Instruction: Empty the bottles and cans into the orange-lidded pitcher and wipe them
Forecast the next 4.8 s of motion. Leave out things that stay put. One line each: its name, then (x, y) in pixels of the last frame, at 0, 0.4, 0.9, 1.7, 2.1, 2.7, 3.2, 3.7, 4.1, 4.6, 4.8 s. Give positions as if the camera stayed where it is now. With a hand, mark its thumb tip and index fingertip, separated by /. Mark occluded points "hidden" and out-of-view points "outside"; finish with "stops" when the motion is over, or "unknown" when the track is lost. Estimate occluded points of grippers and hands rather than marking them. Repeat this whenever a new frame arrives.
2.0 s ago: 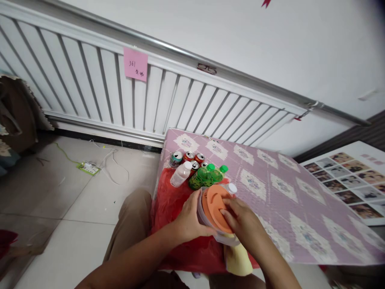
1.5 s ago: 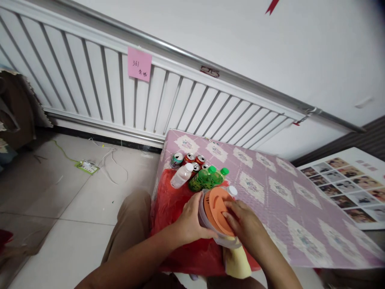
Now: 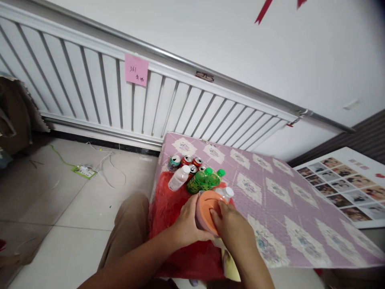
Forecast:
clear plastic pitcher: (206, 219) (206, 220) (208, 223) (210, 233) (208, 234) (209, 232) (210, 230) (211, 230) (211, 230) (210, 232) (211, 233)
orange pitcher lid: (212, 212) (212, 212) (214, 213) (217, 216) (213, 214) (220, 217) (215, 215) (217, 215) (214, 214) (215, 218) (215, 218)
left hand: (214, 241)/(199, 193) (214, 240)/(200, 193) (213, 237)/(200, 194) (205, 219)/(199, 189) (223, 244)/(227, 226) (233, 244)/(234, 206) (218, 244)/(234, 214) (222, 246)/(234, 212) (220, 241)/(229, 210) (221, 224)/(226, 209) (218, 218)/(226, 221)
right hand: (216, 209)/(217, 208) (215, 208)/(217, 200) (211, 228)/(214, 211) (240, 240)/(238, 226) (230, 240)/(222, 239) (231, 239)/(222, 242) stops

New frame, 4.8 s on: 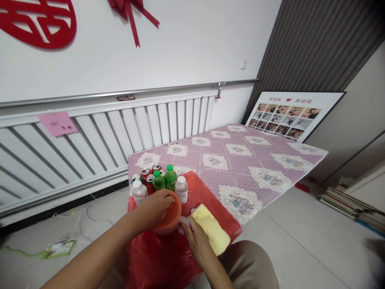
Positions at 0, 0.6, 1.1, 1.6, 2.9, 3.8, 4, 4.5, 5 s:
clear plastic pitcher: (167, 226) (167, 228) (167, 227) (166, 227) (167, 225) (162, 219) (164, 220) (168, 220) (165, 221)
left hand: (164, 210)/(174, 207) (163, 209)/(172, 202) (171, 208)/(168, 207) (164, 216)/(169, 218) (173, 217)/(174, 214) (153, 226)/(146, 193) (163, 233)/(153, 195) (168, 240)/(153, 211) (164, 239)/(147, 209)
right hand: (182, 221)/(183, 229) (182, 221)/(183, 228) (183, 221)/(183, 228) (183, 222)/(182, 228) (183, 220)/(181, 227) (181, 217)/(182, 218) (183, 210)/(181, 215) (181, 194)/(183, 203) (177, 190)/(180, 194)

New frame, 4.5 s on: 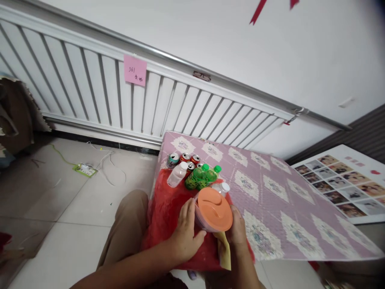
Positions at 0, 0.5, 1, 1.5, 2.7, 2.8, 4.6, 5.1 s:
left hand: (201, 236)/(194, 201) (203, 235)/(190, 196) (210, 232)/(195, 192) (208, 229)/(196, 193) (208, 230)/(197, 192) (208, 230)/(197, 192) (210, 233)/(198, 193) (208, 230)/(198, 195)
right hand: (230, 205)/(226, 213) (229, 200)/(225, 203) (201, 208)/(203, 199) (197, 210)/(202, 201) (198, 211)/(201, 201) (198, 210)/(201, 201) (207, 199)/(209, 201) (212, 210)/(209, 204)

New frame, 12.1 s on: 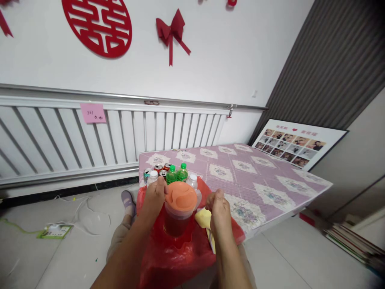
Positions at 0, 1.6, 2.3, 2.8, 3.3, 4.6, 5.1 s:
clear white-capped bottle: (152, 179) (152, 179) (147, 182) (141, 202) (142, 206) hidden hidden
clear white-capped bottle: (192, 182) (192, 182) (192, 182) (192, 182) (192, 182) (156, 174) (153, 184)
left hand: (162, 175)/(166, 193) (159, 202)/(154, 193) (153, 186)/(143, 178) (147, 202)/(135, 194) (148, 208)/(136, 199) unknown
right hand: (218, 189)/(213, 207) (198, 191)/(193, 195) (203, 199)/(203, 195) (194, 191)/(192, 196) (199, 186)/(195, 192) (155, 167)/(152, 161) (154, 178)/(149, 174)

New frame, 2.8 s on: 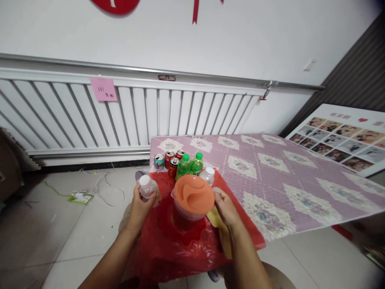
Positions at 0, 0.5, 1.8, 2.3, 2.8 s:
clear white-capped bottle: (207, 177) (207, 177) (167, 163) (163, 173) (166, 175)
right hand: (211, 190)/(207, 194) (219, 185)/(212, 190) (166, 156)/(164, 148) (164, 167)/(159, 162) (216, 168)/(216, 171)

